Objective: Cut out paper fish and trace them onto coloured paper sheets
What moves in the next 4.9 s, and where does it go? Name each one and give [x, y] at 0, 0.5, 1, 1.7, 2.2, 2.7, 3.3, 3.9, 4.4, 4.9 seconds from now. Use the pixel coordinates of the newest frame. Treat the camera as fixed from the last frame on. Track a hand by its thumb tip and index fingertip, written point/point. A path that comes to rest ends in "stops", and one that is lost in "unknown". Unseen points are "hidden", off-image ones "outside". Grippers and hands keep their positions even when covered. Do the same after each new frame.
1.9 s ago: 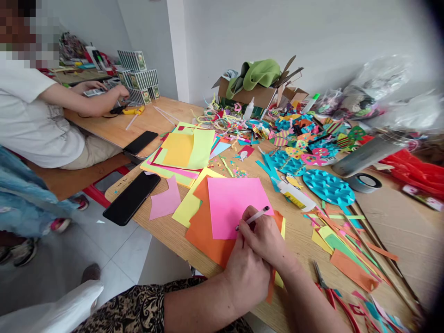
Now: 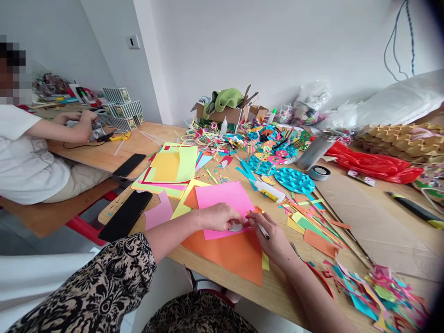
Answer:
white pen with black tip: [262, 228] [296, 232] [252, 234] [250, 233] [253, 234] [256, 232] [260, 228] [263, 226] [265, 225] [268, 225]
left hand: [230, 225]/[244, 226] [228, 226]/[245, 223] [232, 227]/[244, 225] [232, 225]/[244, 226] [230, 225]/[244, 225] [230, 223]/[243, 225] [233, 223]/[243, 227] [236, 224]/[243, 228] [236, 226]/[242, 234] [234, 227]/[238, 234]
right hand: [252, 220]/[244, 219] [272, 220]/[263, 213] [236, 229]/[238, 235] [235, 229]/[237, 235] [239, 230]/[240, 236] [244, 229]/[244, 234] [248, 228]/[248, 233] [250, 225]/[251, 232] [253, 225]/[254, 231] [256, 224]/[257, 229]

